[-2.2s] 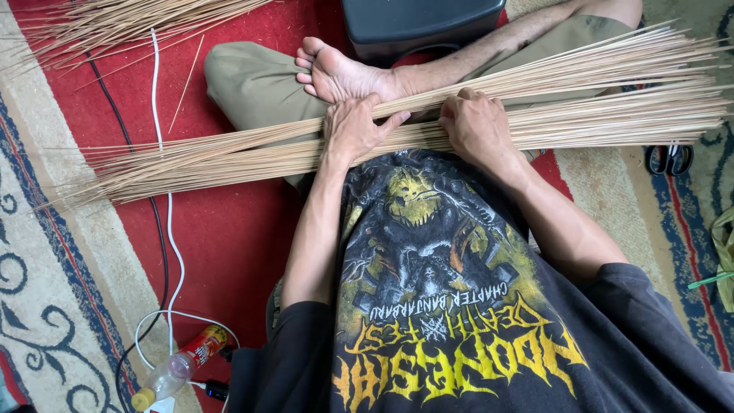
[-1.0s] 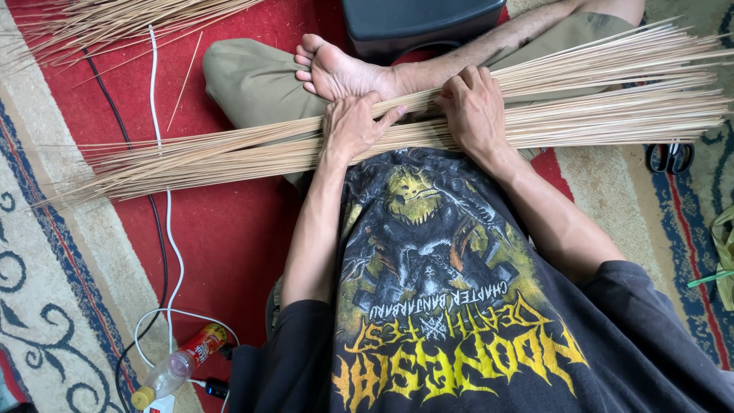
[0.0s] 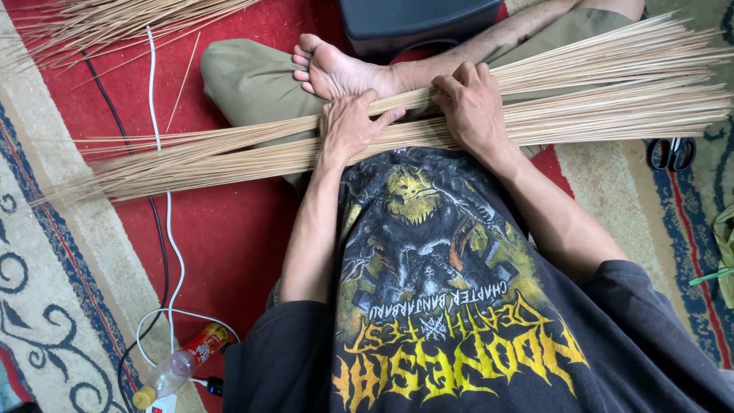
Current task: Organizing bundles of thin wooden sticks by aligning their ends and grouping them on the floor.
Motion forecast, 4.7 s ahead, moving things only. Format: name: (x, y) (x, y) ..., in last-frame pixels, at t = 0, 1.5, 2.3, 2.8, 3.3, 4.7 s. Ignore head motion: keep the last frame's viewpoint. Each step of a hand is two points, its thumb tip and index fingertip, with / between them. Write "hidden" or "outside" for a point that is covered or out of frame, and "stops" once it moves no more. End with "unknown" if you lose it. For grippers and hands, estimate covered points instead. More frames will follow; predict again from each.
right hand: (436, 92)/(437, 79) (439, 118)/(443, 117) (440, 122)/(448, 121) (441, 118)/(448, 116) (437, 107)/(445, 103) (433, 99)/(434, 84)

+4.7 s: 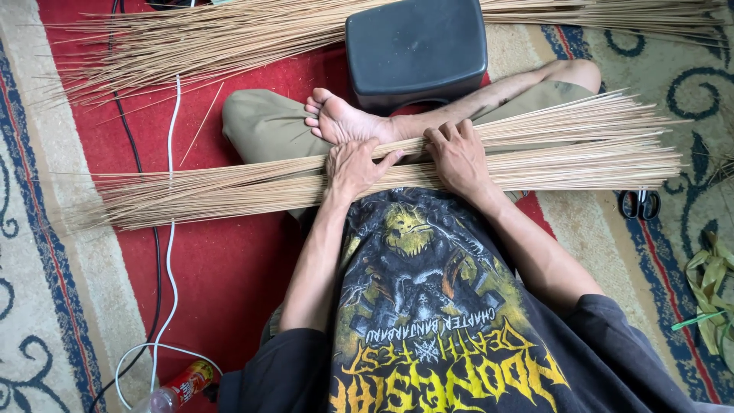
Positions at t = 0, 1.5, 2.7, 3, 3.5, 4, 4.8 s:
right hand: (428, 146)/(429, 134) (429, 146)/(431, 132) (435, 164)/(440, 165) (435, 165)/(438, 163) (437, 161)/(436, 160) (435, 153)/(437, 151) (429, 148)/(433, 147)

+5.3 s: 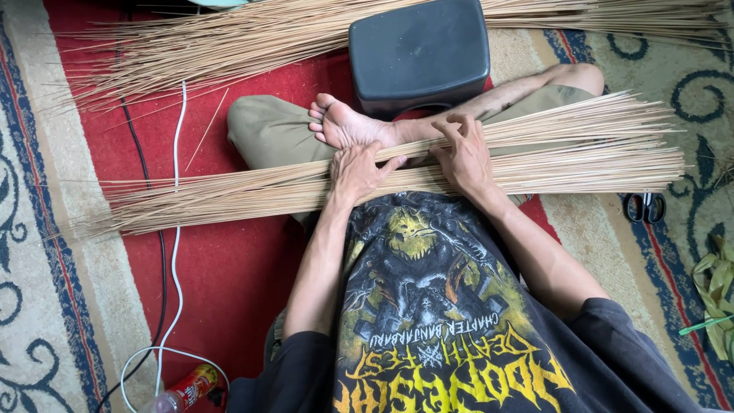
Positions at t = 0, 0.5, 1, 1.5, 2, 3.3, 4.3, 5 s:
right hand: (432, 151)/(435, 125) (434, 151)/(433, 135) (435, 146)/(432, 133) (432, 153)/(430, 140) (431, 154)/(433, 140) (429, 162)/(441, 169) (435, 168)/(437, 167) (436, 169)/(444, 167)

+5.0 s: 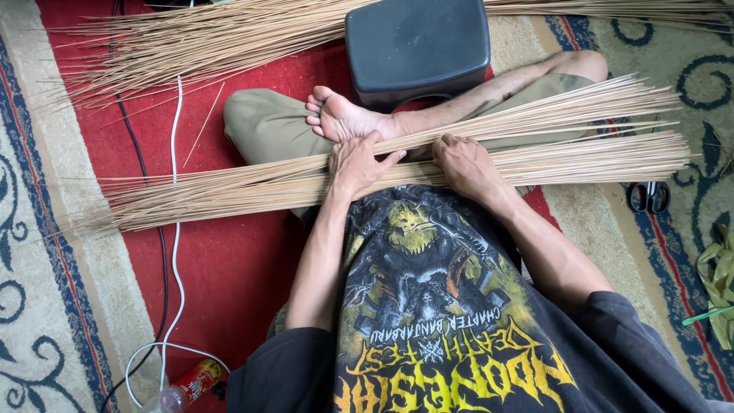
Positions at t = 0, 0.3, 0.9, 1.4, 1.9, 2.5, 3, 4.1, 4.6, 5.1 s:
right hand: (435, 160)/(443, 158) (434, 158)/(442, 156) (434, 152)/(440, 149) (430, 145)/(437, 141) (430, 141)/(422, 129) (426, 142)/(421, 129) (426, 133)/(423, 120) (425, 139)/(431, 133) (425, 142)/(438, 145) (429, 162)/(430, 159)

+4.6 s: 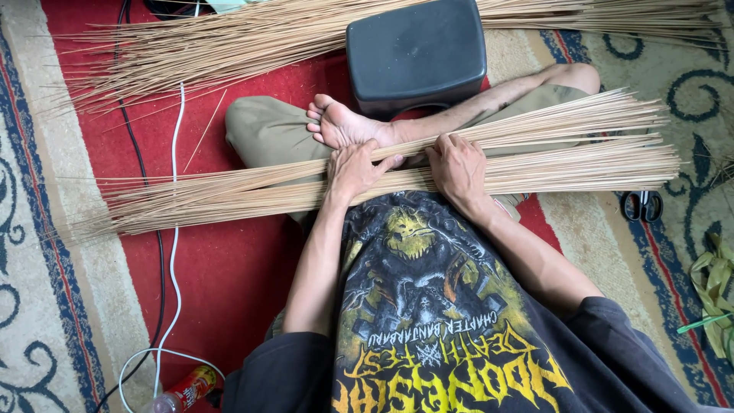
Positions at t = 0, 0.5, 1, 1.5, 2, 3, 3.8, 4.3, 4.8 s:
right hand: (427, 151)/(439, 154) (430, 170)/(431, 168) (428, 166)/(434, 166) (429, 163)/(433, 162) (423, 164)/(430, 162) (421, 152)/(426, 134) (422, 149)/(422, 132) (424, 151)/(427, 135) (424, 149)/(431, 138)

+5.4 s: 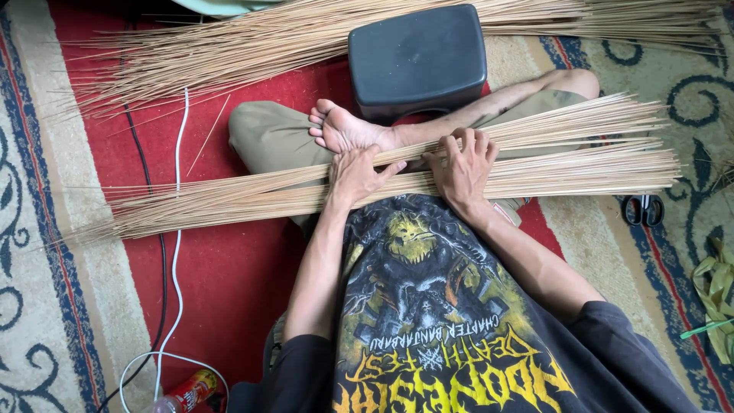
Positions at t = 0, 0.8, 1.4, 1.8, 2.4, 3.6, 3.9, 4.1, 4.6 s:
right hand: (424, 155)/(442, 146) (431, 174)/(434, 171) (428, 169)/(434, 165) (423, 164)/(430, 155) (424, 158)/(425, 139) (423, 162)/(426, 143) (423, 161)/(433, 149) (422, 159)/(434, 150) (422, 159)/(439, 158)

